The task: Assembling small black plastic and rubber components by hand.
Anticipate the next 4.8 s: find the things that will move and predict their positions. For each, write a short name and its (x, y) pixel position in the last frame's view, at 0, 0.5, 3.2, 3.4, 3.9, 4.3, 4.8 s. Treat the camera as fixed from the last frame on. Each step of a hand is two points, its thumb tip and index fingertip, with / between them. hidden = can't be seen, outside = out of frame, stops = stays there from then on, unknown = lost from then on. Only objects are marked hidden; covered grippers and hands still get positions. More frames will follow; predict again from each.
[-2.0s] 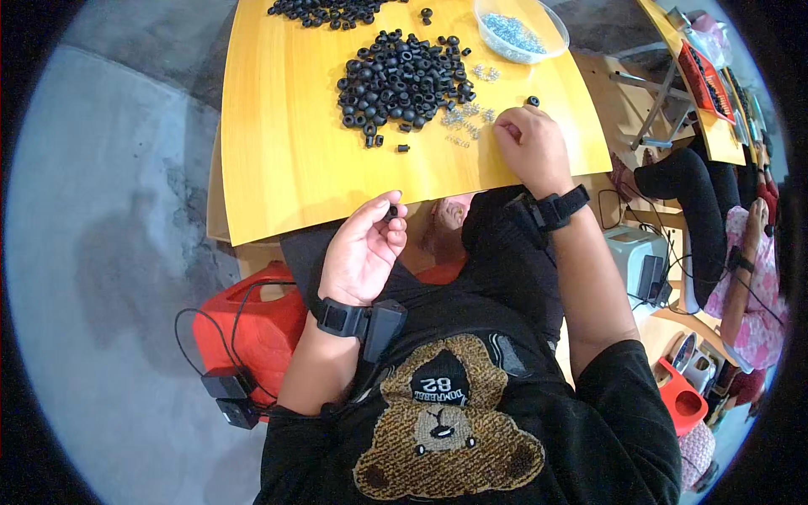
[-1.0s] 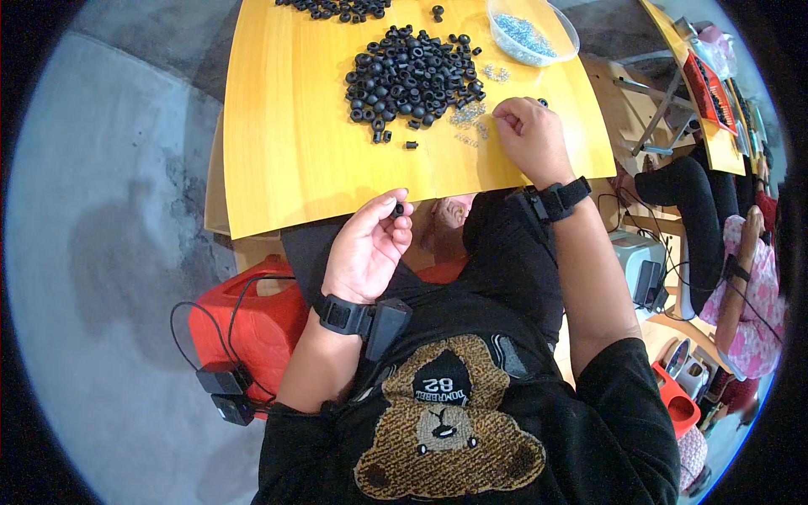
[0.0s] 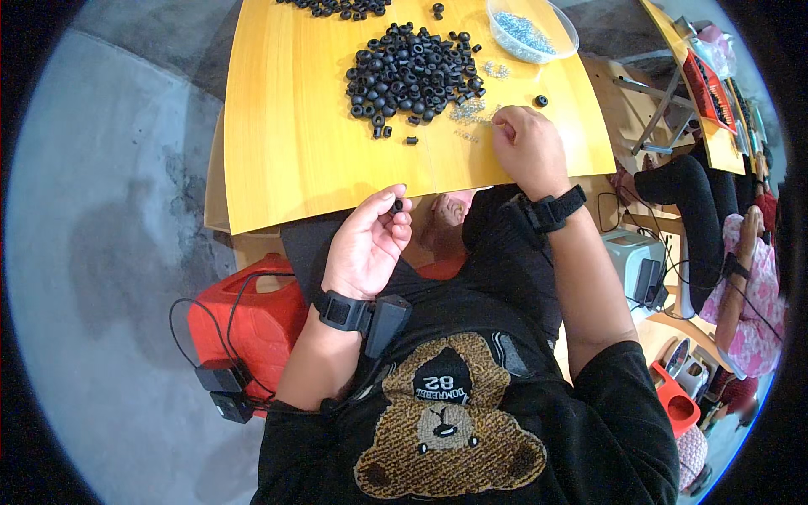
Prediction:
right hand: (502, 128)/(501, 125) (506, 132)/(507, 131) (515, 136)/(515, 133) (512, 142)/(513, 138) (500, 145)/(503, 143) (497, 138)/(498, 133) (495, 142)/(492, 138)

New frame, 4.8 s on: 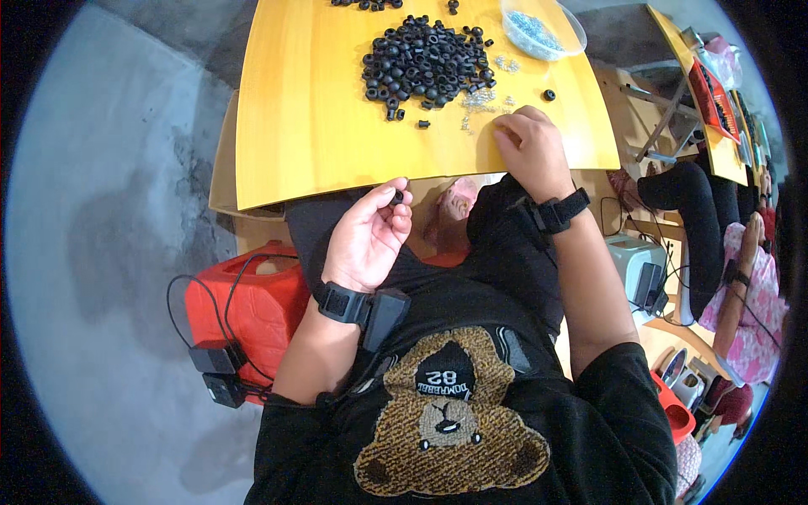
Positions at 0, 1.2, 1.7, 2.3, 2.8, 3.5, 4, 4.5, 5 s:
black round plastic bead shell: (396, 198) (415, 198) (426, 210) (398, 198) (385, 197) (421, 215) (443, 235) (432, 231) (434, 232)
small black cylindrical plunger: (423, 124) (423, 124) (423, 124) (423, 124) (425, 124) (423, 186) (449, 216) (442, 211) (442, 212)
small metal coil spring: (494, 125) (461, 180) (429, 211) (399, 199) (387, 197) (424, 216) (445, 236) (434, 233) hidden
left hand: (384, 190)/(401, 184) (398, 198)/(412, 179) (412, 209)/(420, 196) (380, 196)/(392, 186) (367, 193)/(379, 186) (409, 200)/(424, 198) (432, 212)/(443, 218) (423, 214)/(436, 215) (423, 214)/(437, 217)
right hand: (503, 131)/(500, 128) (470, 176)/(471, 175) (443, 216)/(444, 211) (420, 222)/(406, 188) (429, 125)/(432, 124) (434, 188)/(432, 181) (469, 224)/(456, 208) (465, 221)/(456, 206) (455, 218)/(449, 207)

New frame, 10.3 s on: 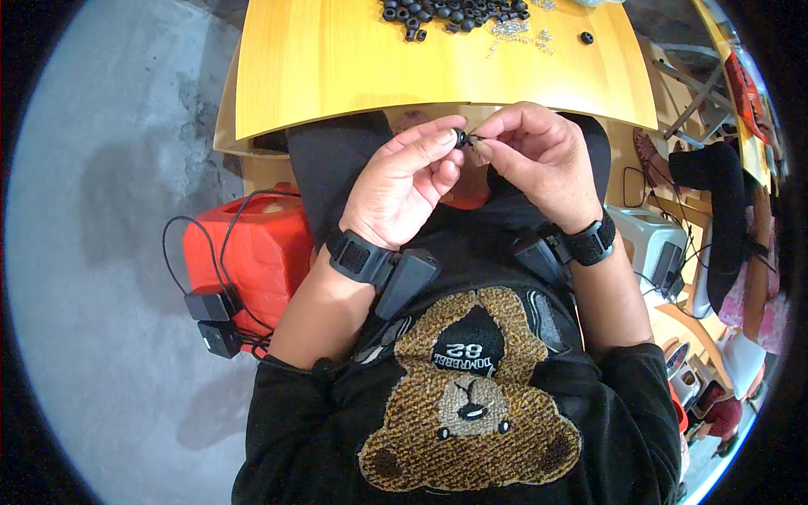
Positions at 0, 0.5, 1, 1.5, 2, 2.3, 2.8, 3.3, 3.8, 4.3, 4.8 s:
black round plastic bead shell: (458, 138) (457, 136) (460, 136) (463, 133) (466, 145) (465, 162) (455, 156) (461, 169) (449, 173) (449, 197) (442, 178)
small black cylindrical plunger: (473, 139) (467, 137) (470, 141) (473, 139) (475, 148) (476, 163) hidden hidden hidden hidden hidden
left hand: (437, 134)/(457, 121) (441, 135)/(452, 117) (440, 138)/(446, 119) (442, 135)/(450, 114) (451, 140)/(441, 121) (451, 156)/(442, 132) (440, 155)/(436, 135) (452, 167)/(442, 141) (441, 168)/(439, 140) (445, 174)/(449, 143) (439, 170)/(441, 142)
right hand: (485, 144)/(483, 135) (476, 146)/(480, 141) (479, 147)/(484, 143) (474, 147)/(485, 137) (474, 164)/(463, 128) (467, 188)/(450, 151) (450, 181)/(441, 154) (453, 191)/(449, 169) (452, 205)/(443, 164) (455, 227)/(449, 187) (445, 207)/(440, 168)

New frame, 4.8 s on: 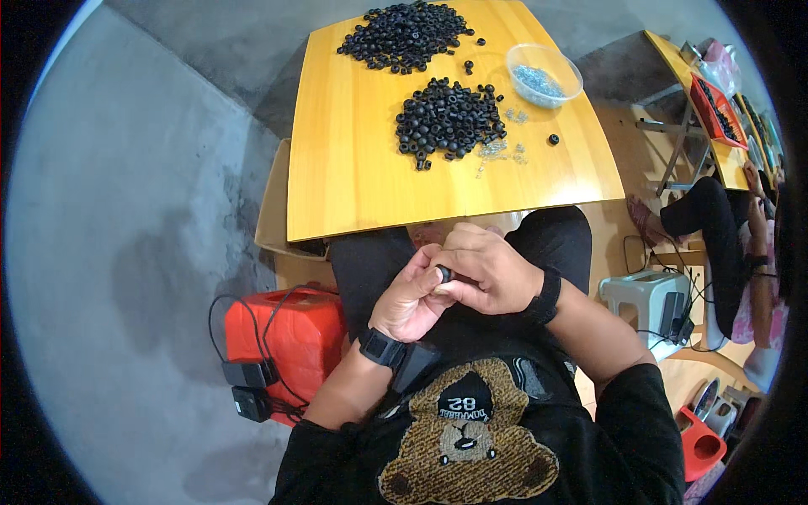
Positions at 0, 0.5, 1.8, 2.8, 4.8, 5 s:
left hand: (441, 269)/(444, 248) (434, 265)/(439, 246) (427, 262)/(436, 249) (296, 216)/(299, 208) (441, 213)/(450, 211) (445, 219)/(450, 214)
right hand: (445, 293)/(441, 267) (440, 290)/(435, 264) (438, 287)/(432, 267) (466, 245)/(468, 240) (460, 227)/(457, 211) (463, 227)/(459, 213)

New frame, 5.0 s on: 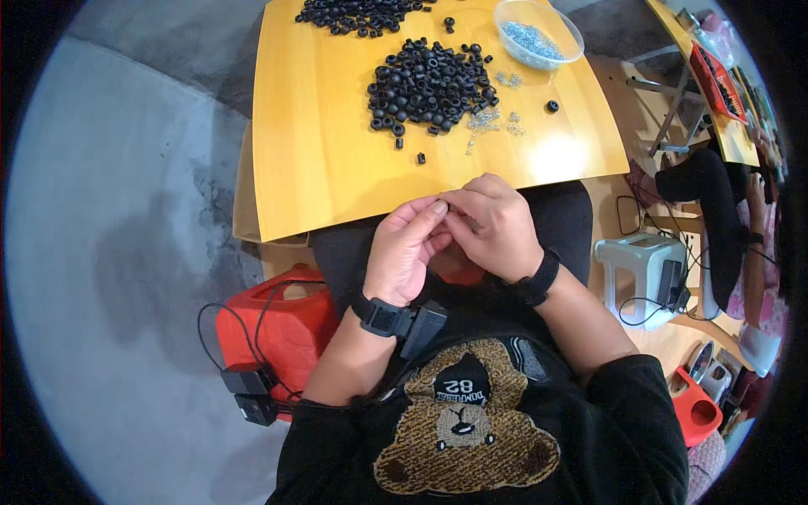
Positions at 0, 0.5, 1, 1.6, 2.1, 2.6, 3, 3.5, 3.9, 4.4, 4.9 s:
black round plastic bead shell: (442, 203) (418, 218) (399, 210) (411, 210) (413, 212) (412, 213) (421, 212) (432, 212) (438, 223) (439, 230) hidden
small metal coil spring: hidden hidden hidden hidden (517, 132) (512, 131) (517, 136) (519, 141) (458, 227) (443, 236) hidden
short strand of tangled metal springs: (470, 145) (479, 151) (487, 156) (490, 151) (479, 151) stops
left hand: (434, 206)/(440, 198) (407, 216)/(414, 208) (385, 205)/(399, 196) (399, 203)/(415, 200) (401, 205)/(416, 202) (399, 205)/(415, 202) (407, 206)/(421, 197) (419, 217)/(422, 197) (424, 224)/(429, 210) (424, 231)/(425, 219) (413, 225)/(421, 209)
right hand: (456, 215)/(451, 199) (470, 171)/(477, 157) (499, 160)/(497, 158) (496, 156)/(499, 157) (529, 137)/(527, 136) (521, 134)/(523, 136) (525, 140)/(527, 139) (525, 143)/(527, 140) (471, 229)/(473, 223) (457, 244)/(465, 238) (450, 256)/(428, 225)

